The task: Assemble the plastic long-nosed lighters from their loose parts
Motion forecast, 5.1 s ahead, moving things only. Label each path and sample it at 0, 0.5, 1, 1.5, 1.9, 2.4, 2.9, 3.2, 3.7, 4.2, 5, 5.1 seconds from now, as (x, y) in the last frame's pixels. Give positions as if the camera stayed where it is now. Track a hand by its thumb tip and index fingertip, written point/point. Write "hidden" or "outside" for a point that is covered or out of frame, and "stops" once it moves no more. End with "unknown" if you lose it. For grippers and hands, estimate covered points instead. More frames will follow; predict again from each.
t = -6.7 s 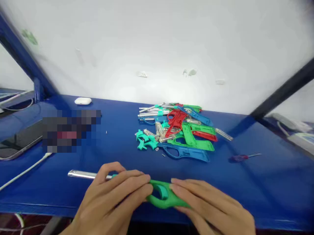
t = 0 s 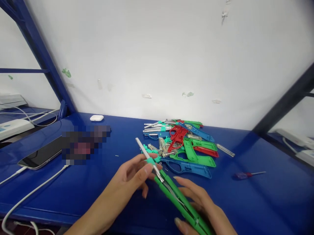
green lighter body with long metal nozzle: (169, 188) (169, 195) (164, 193) (164, 196) (167, 197) (168, 196) (172, 195) (173, 195) stops
green lighter cover shell: hidden (180, 214) (178, 197) (180, 200) (186, 190) (208, 185) (205, 184) stops
left hand: (153, 164)/(156, 158) (154, 175)/(145, 173) (131, 190)/(126, 205) (146, 190)/(160, 171) (149, 186)/(158, 170) (151, 191)/(162, 182) (170, 199)/(185, 196) stops

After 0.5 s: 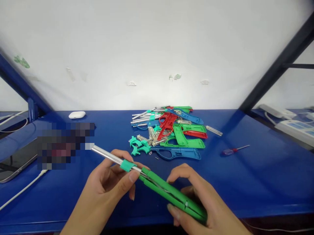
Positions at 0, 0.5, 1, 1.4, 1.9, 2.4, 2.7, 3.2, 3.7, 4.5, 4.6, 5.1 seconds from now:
green lighter body with long metal nozzle: (157, 184) (153, 182) (154, 185) (156, 186) (157, 185) (161, 183) (162, 183) (163, 182) stops
green lighter cover shell: (171, 198) (169, 183) (170, 185) (175, 176) (197, 167) (194, 166) stops
left hand: (138, 168)/(131, 167) (116, 187)/(115, 201) (135, 183)/(148, 162) (137, 179)/(146, 161) (139, 184)/(151, 173) (159, 188)/(174, 182) (158, 187)/(175, 183) (158, 189)/(174, 183) (158, 188)/(173, 182) (158, 188)/(174, 184) (159, 187)/(174, 182) (157, 188)/(176, 182)
right hand: (175, 209)/(166, 186) (167, 189)/(158, 173) (168, 192)/(160, 179) (175, 183)/(168, 168) (195, 170)/(192, 154) (192, 187)/(180, 182) (194, 181)/(181, 182) (197, 181)/(182, 182) (199, 179)/(183, 181) stops

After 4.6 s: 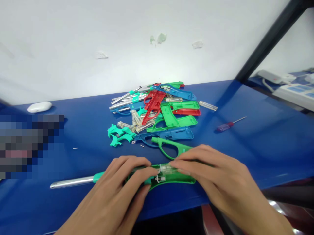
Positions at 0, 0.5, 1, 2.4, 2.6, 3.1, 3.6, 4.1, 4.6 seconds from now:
left hand: (142, 181)/(160, 173) (139, 181)/(162, 172) (136, 183)/(161, 174) (146, 176)/(160, 168) (144, 177)/(159, 170) (143, 180)/(159, 171) (142, 181)/(158, 172) (145, 185)/(161, 174) (150, 184)/(163, 175)
right hand: (191, 166)/(171, 169) (192, 165)/(171, 169) (192, 165)/(170, 171) (189, 167)/(169, 168) (189, 167)/(169, 167) (189, 167)/(169, 169) (192, 165)/(170, 170) (191, 167)/(169, 170) (187, 171)/(168, 169)

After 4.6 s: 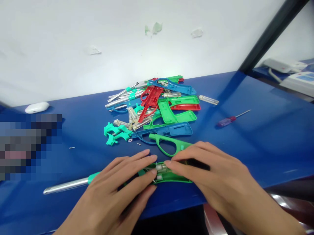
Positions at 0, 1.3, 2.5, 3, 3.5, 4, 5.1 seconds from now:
left hand: (146, 184)/(159, 174) (146, 185)/(162, 178) (149, 180)/(160, 180) (141, 183)/(159, 180) (136, 184)/(159, 179) stops

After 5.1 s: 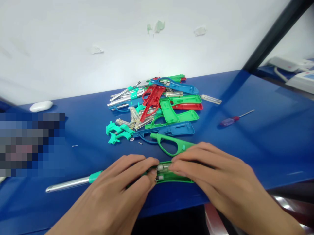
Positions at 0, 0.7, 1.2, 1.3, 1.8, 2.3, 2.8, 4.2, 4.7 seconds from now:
green lighter body with long metal nozzle: (145, 174) (146, 174) (145, 174) (145, 174) (146, 174) (146, 173) (138, 179) (133, 181) (134, 181)
left hand: (137, 184)/(162, 177) (135, 184)/(161, 179) (135, 182)/(160, 178) (136, 181)/(160, 177) (137, 181)/(159, 179) (141, 180)/(161, 179) (90, 191)/(109, 173) (98, 179)/(118, 182) (107, 172)/(129, 168)
right hand: (181, 172)/(165, 170) (185, 169)/(169, 171) (187, 171)/(169, 173) (186, 172)/(169, 173) (186, 172)/(168, 171) (186, 171)/(168, 173) (190, 170)/(164, 172) (183, 181)/(164, 174) (183, 179)/(165, 174)

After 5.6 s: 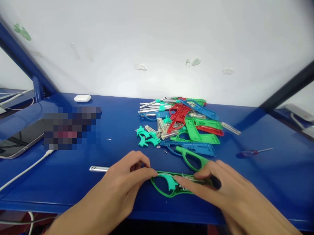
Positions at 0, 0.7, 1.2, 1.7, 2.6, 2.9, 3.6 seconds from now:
green lighter cover shell: (206, 165) (206, 165) (206, 165) (210, 169) (206, 176) (180, 187) (180, 184)
left hand: (137, 174)/(161, 176) (134, 178)/(163, 174) (137, 176)/(163, 170) (135, 166)/(152, 163) (111, 137)/(108, 143) (110, 138)/(110, 141) (121, 153)/(128, 149)
right hand: (200, 183)/(180, 175) (211, 188)/(174, 177) (225, 188)/(180, 178) (228, 187)/(216, 165) (225, 194)/(215, 177) (208, 206)/(189, 189) (202, 197)/(187, 183)

